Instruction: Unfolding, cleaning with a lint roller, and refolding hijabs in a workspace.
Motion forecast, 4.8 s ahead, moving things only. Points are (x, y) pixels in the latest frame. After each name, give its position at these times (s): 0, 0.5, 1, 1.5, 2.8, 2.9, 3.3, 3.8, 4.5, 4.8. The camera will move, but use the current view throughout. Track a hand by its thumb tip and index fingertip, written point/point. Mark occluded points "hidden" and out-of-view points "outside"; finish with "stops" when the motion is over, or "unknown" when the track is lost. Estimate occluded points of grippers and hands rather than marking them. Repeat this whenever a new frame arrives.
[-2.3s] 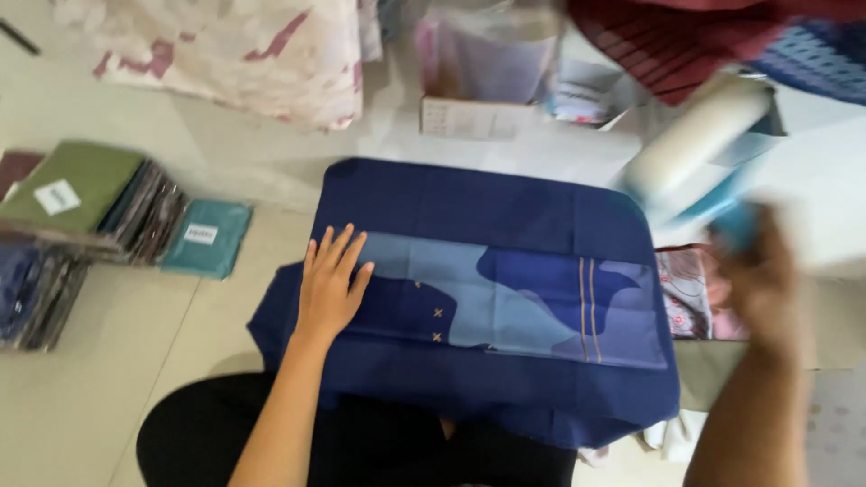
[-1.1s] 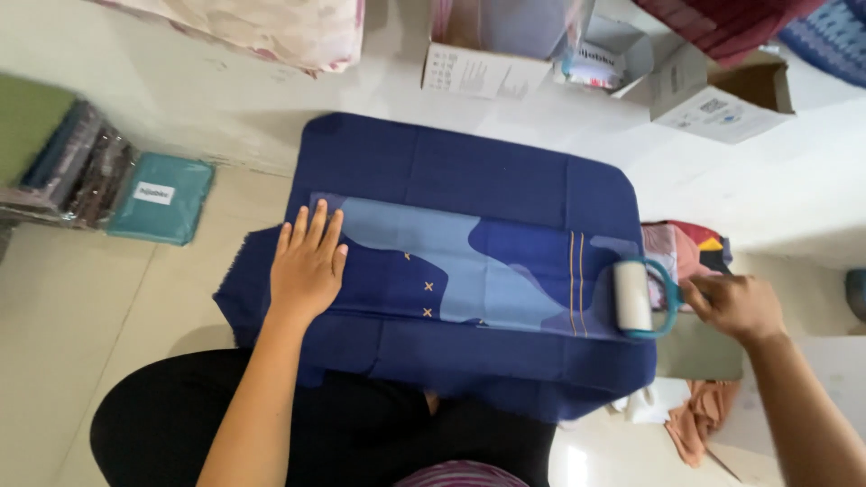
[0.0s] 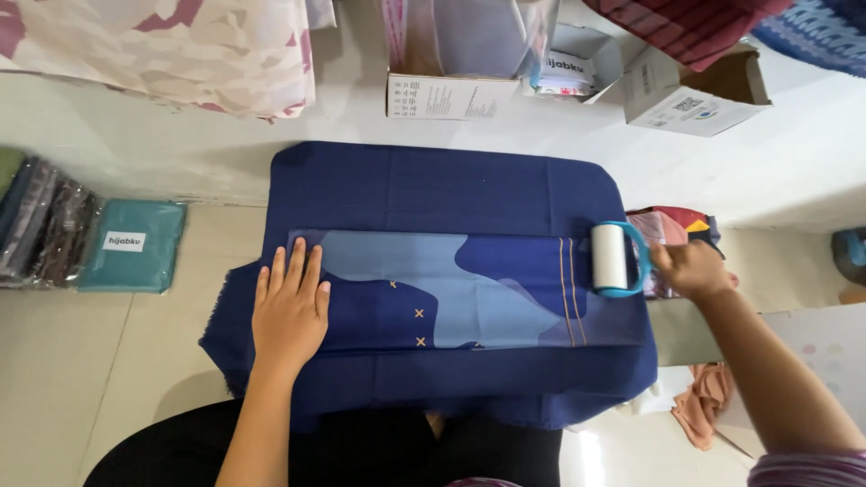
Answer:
lint roller with teal handle: (625, 260) (428, 315) (530, 316) (632, 298) (623, 363) (619, 331) (627, 342) (644, 339) (657, 376) (667, 399)
left hand: (326, 283)/(317, 248) (333, 288)/(324, 250) (345, 293)/(335, 256) (346, 297)/(335, 261) (518, 321)/(508, 275) (518, 321)/(508, 275) (520, 322)/(511, 277) stops
right hand: (652, 257)/(664, 260) (454, 306)/(476, 304) (555, 309)/(570, 320) (669, 306)/(676, 324) (633, 401)/(637, 371) (628, 364)/(633, 340) (632, 376)/(638, 348) (649, 369)/(655, 344) (666, 412)/(670, 383) (684, 435)/(684, 406)

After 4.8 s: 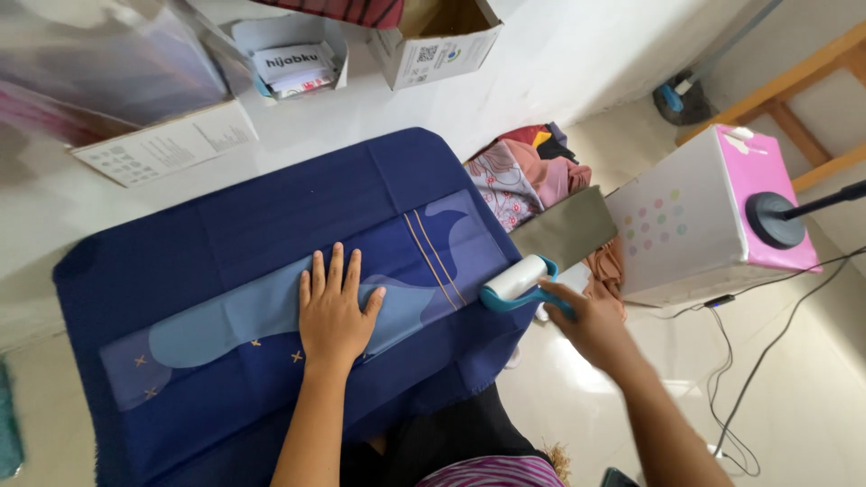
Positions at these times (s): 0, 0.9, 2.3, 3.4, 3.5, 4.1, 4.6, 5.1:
lint roller with teal handle: (525, 285) (434, 34) (434, 27) (434, 27) (434, 27) (434, 27) outside (228, 349)
blue patterned folded hijab: (304, 317) (304, 317) (267, 233) (306, 295) stops
left hand: (381, 288)/(355, 251) (379, 289)/(348, 255) outside (127, 430)/(135, 399) (192, 361)/(175, 331) (199, 353)/(167, 322) (150, 361)/(123, 343) (154, 359)/(129, 336)
right hand: (548, 307)/(541, 283) (457, 42)/(449, 26) (451, 146)/(448, 131) (470, 239)/(449, 224) (417, 240)/(404, 211) (534, 90)/(532, 84) (502, 3)/outside (231, 330)/(280, 312)

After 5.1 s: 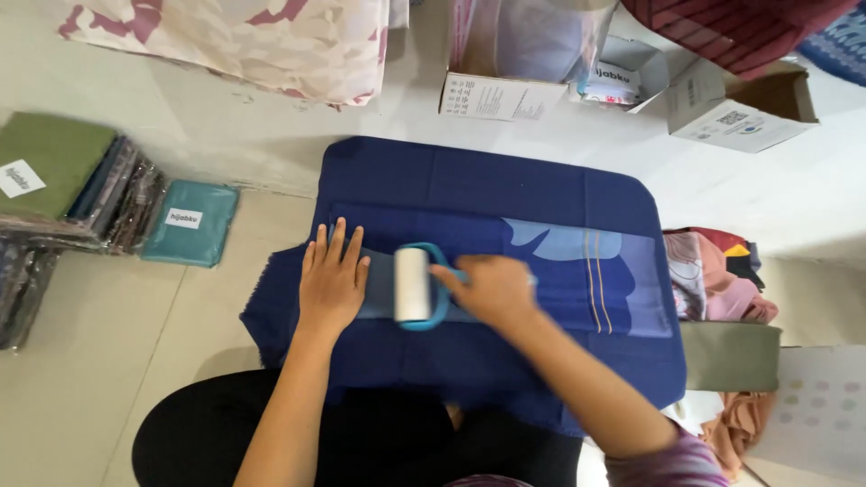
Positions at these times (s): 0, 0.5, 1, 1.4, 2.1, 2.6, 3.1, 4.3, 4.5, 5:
lint roller with teal handle: (425, 285) (571, 295) (667, 305) (419, 252) (664, 262) (485, 295) (555, 315) (649, 271) (649, 275) (661, 269)
left hand: (367, 257)/(360, 230) (368, 267)/(361, 233) (372, 269)/(363, 235) (371, 273)/(362, 239) (371, 268)/(361, 235) (371, 270)/(364, 235) (368, 276)/(361, 240) stops
right hand: (440, 275)/(472, 283) (593, 288)/(607, 298) (693, 290)/(719, 315) (437, 231)/(467, 247) (694, 251)/(705, 290) (515, 278)/(540, 298) (582, 302)/(602, 324) (663, 292)/(669, 279) (660, 296)/(663, 287) (670, 293)/(676, 283)

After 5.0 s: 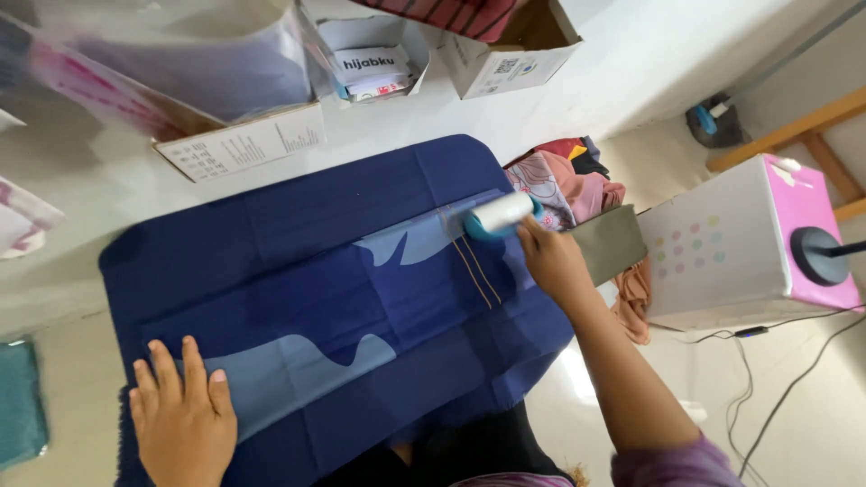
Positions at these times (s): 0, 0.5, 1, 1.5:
lint roller with teal handle: (506, 218) (604, 134) (555, 54) (543, 74)
right hand: (522, 237)/(524, 224) (638, 147)/(624, 122) (599, 64)/(589, 43) (627, 92)/(633, 68)

